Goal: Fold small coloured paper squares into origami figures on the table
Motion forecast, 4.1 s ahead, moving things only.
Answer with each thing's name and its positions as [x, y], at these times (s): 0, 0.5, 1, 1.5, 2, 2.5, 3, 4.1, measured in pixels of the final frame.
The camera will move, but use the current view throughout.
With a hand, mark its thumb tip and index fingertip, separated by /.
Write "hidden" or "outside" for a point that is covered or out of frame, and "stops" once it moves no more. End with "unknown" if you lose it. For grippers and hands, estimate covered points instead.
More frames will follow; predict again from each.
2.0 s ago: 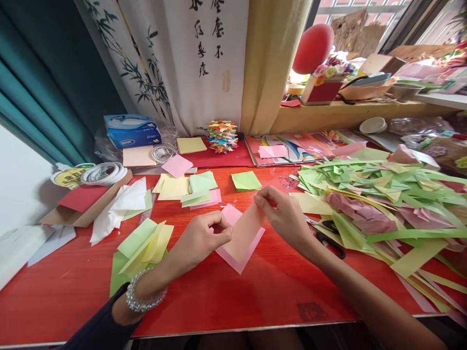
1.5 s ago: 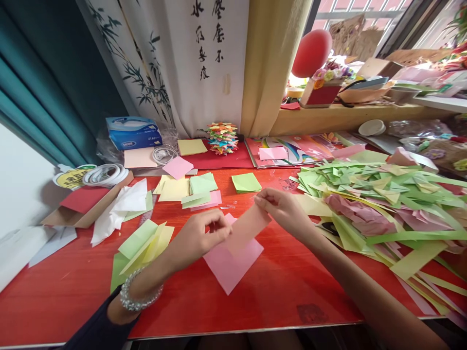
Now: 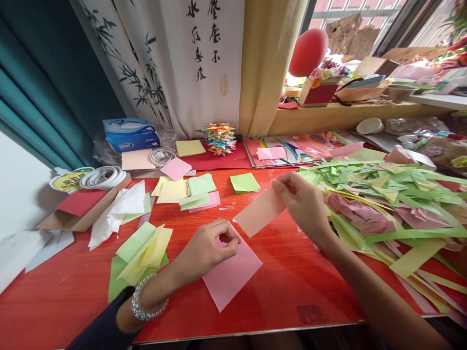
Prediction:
peach paper piece: [260, 212] [233, 252] [242, 242] [253, 229] [242, 241] [227, 262] [247, 233] [241, 220]
left hand: [236, 239]/[233, 247] [235, 227]/[237, 229] [233, 232]/[230, 243] [232, 240]/[228, 250] [229, 224]/[234, 222] [232, 230]/[232, 239] [229, 235]/[224, 245] [233, 230]/[239, 209]
right hand: [273, 185]/[274, 192] [239, 219]/[245, 228] [250, 205]/[255, 215] [256, 196]/[262, 206] [251, 203]/[255, 212] [236, 222]/[243, 232] [256, 197]/[262, 208] [255, 197]/[249, 198]

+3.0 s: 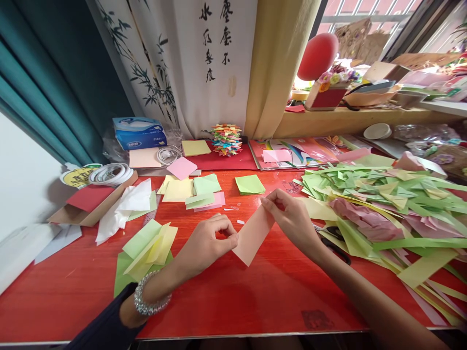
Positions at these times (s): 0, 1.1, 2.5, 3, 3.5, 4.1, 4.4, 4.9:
peach paper piece: [253, 234] [248, 221] [254, 269] [254, 275] [247, 248] [248, 232] stops
left hand: [236, 236]/[231, 245] [240, 231]/[246, 210] [244, 232]/[240, 238] [241, 234]/[241, 241] [234, 223]/[236, 226] [244, 240]/[244, 222] [244, 243]/[247, 221] [243, 242]/[249, 223]
right hand: [263, 199]/[269, 210] [263, 199]/[255, 199] [247, 231]/[244, 240] [245, 232]/[241, 240] [251, 219]/[244, 223] [261, 237]/[250, 222] [255, 240]/[245, 221] [256, 240]/[245, 220]

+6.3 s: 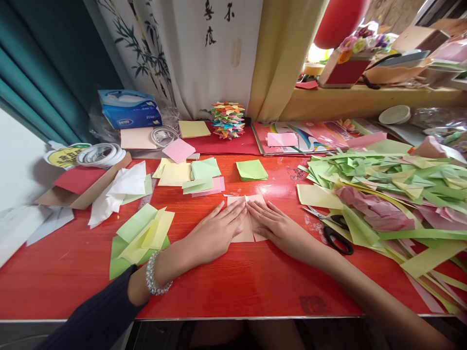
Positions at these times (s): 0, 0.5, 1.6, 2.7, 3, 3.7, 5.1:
peach paper piece: [248, 221] [247, 221] [238, 223] [239, 226] hidden hidden [226, 218]
peach paper half: hidden hidden [255, 223] [255, 226] [255, 228] [257, 230] [265, 233]
left hand: [236, 228]/[250, 212] [245, 226]/[245, 202] [245, 228]/[245, 203] [248, 233]/[245, 205] unknown

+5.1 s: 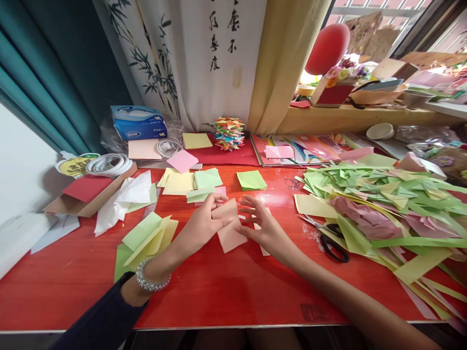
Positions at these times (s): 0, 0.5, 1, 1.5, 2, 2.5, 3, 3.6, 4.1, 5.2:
peach paper piece: [229, 226] [243, 215] [239, 220] [240, 217] [240, 221] [239, 223] [245, 240] [246, 233] [243, 236] [241, 241]
left hand: [233, 218]/[228, 204] [227, 219]/[241, 208] [236, 214]/[239, 208] [235, 213]/[235, 213] [234, 210]/[233, 214] [231, 212]/[229, 219] [244, 223]/[239, 232] [240, 217]/[242, 221] [239, 222]/[239, 228] [237, 224]/[236, 233]
right hand: [238, 227]/[239, 201] [254, 206]/[241, 211] [248, 215]/[242, 211] [253, 212]/[247, 217] [253, 213]/[242, 213] [253, 213]/[246, 222] [237, 218]/[238, 225] [244, 210]/[249, 221] [245, 215]/[245, 221] [245, 218]/[245, 226]

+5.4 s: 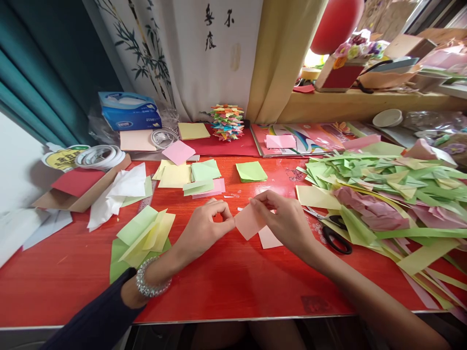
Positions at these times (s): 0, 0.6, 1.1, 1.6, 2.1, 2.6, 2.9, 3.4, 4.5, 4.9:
peach paper piece: [250, 221] [241, 242] [232, 241] [239, 241] [246, 229] [240, 239] [241, 241] [241, 234] [238, 213] [245, 222]
left hand: [234, 219]/[226, 227] [238, 220]/[236, 229] [233, 218]/[228, 228] [238, 219]/[238, 228] [230, 218]/[226, 228] [239, 218]/[239, 226] [234, 219]/[230, 229] [236, 216]/[237, 221] [227, 203]/[230, 203] [237, 216]/[238, 194]
right hand: [253, 202]/[252, 208] [242, 216]/[243, 225] [254, 201]/[251, 207] [243, 216]/[244, 223] [253, 205]/[254, 210] [245, 216]/[245, 223] [246, 214]/[247, 221] [248, 212]/[247, 218] [245, 208]/[242, 211] [244, 211]/[261, 221]

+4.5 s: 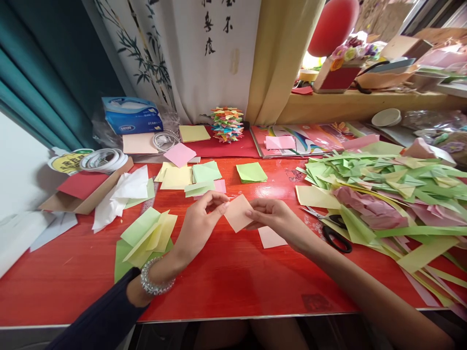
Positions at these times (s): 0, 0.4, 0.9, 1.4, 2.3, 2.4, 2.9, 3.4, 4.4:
peach paper piece: [239, 213] [245, 222] [243, 228] [244, 231] [233, 221] stops
left hand: [228, 204]/[231, 203] [238, 216]/[239, 195] [241, 214]/[242, 215] [240, 217]/[242, 222] [226, 223]/[230, 210] [226, 223]/[230, 212] [225, 224]/[230, 212] [224, 226]/[227, 212] [226, 256]/[237, 228]
right hand: [246, 208]/[243, 211] [245, 211]/[261, 221] [247, 213]/[241, 216] [245, 213]/[238, 218] [244, 220]/[232, 209] [244, 220]/[231, 209] [243, 221]/[231, 211] [243, 221]/[229, 212] [245, 228]/[232, 214]

